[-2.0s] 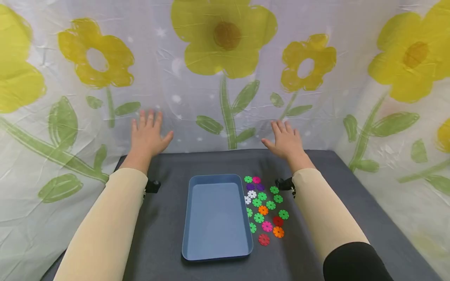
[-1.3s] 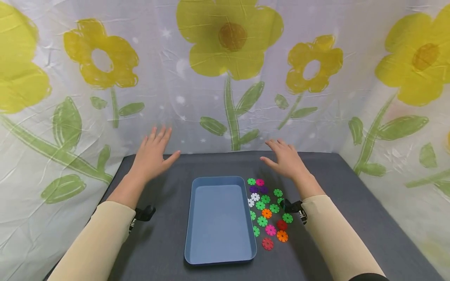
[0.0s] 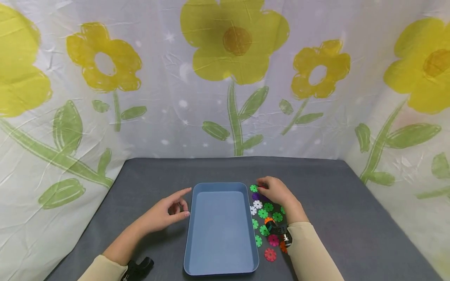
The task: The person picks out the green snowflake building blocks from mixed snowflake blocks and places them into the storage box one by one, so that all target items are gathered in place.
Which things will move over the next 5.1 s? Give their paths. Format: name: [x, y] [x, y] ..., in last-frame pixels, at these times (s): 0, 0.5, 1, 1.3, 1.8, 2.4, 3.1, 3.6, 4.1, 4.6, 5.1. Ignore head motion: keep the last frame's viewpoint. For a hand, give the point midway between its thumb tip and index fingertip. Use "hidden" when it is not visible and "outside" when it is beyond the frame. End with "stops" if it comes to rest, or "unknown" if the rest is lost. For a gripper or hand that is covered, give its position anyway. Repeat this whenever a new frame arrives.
blue storage tray: [221, 228] [221, 228] [221, 228] [222, 228] [223, 222] [222, 218] stops
green snowflake block: [254, 188] [254, 188] [254, 187] [254, 180] [254, 178] [237, 184] [211, 211] [200, 231] [198, 251] stops
left hand: [187, 200] [189, 211] [188, 210] [189, 209] [190, 204] stops
right hand: [251, 184] [249, 186] [249, 186] [249, 182] [249, 180] [233, 186] [207, 211] [196, 231] [194, 250] [195, 251] [202, 229]

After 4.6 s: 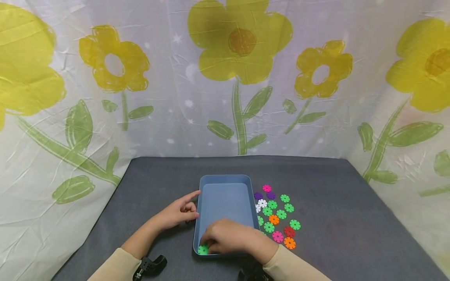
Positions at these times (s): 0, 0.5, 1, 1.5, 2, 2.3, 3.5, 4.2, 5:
green snowflake block: [285, 198] [285, 198] [285, 198] [285, 198] [285, 198] [284, 198] [272, 178] [235, 193] [209, 221]
right hand: [201, 246] [208, 225] [240, 197] [274, 184] [278, 197] [279, 198] [265, 179] [229, 195] [205, 220]

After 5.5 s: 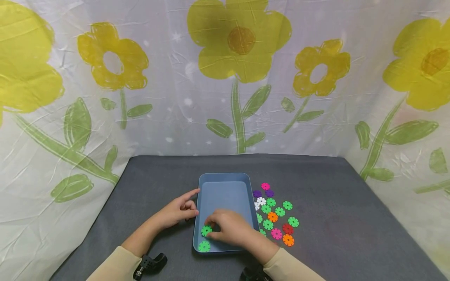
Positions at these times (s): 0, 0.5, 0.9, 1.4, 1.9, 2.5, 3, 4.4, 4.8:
green snowflake block: [288, 205] [288, 205] [288, 205] [288, 205] [288, 205] [288, 205] [288, 205] [284, 195] [281, 186]
right hand: [201, 230] [202, 226] [210, 211] [227, 193] [252, 180] [273, 182] [280, 198] [278, 197] [276, 188]

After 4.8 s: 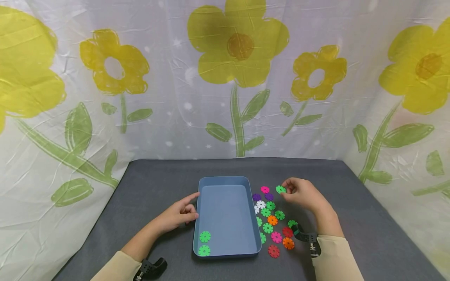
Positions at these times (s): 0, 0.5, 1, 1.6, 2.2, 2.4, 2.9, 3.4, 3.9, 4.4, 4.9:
green snowflake block: [281, 189] [272, 182] [250, 183] [227, 191] [209, 207] [206, 214] [206, 221] stops
right hand: [276, 191] [267, 184] [246, 186] [224, 193] [206, 207] [203, 213] [202, 219] [202, 220] [209, 205] [239, 192] [262, 196]

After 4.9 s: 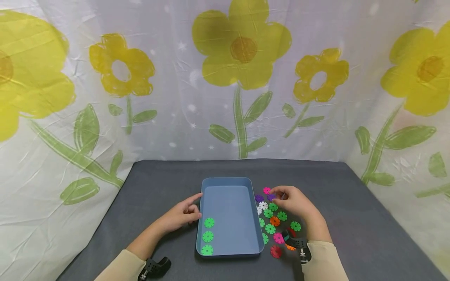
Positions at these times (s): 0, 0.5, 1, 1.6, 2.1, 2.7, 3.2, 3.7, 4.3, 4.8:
green snowflake block: [273, 207] [273, 207] [274, 204] [268, 192] [247, 190] [221, 195] [213, 201] [209, 209] stops
right hand: [265, 196] [268, 207] [269, 206] [263, 194] [243, 192] [217, 195] [208, 201] [206, 207] [206, 208] [208, 199]

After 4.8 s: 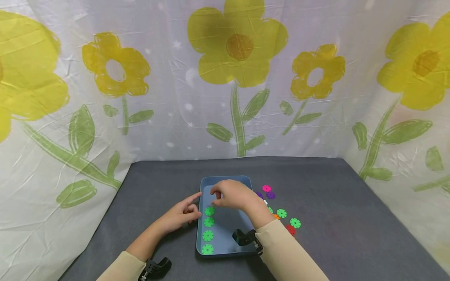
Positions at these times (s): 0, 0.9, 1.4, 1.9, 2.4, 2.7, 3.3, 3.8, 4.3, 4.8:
green snowflake block: [281, 213] [281, 213] [281, 213] [281, 213] [281, 213] [280, 212] [272, 200] [251, 188] [229, 184] [215, 193]
right hand: [207, 198] [226, 197] [252, 202] [271, 210] [277, 212] [277, 212] [270, 201] [249, 189] [226, 185] [213, 193]

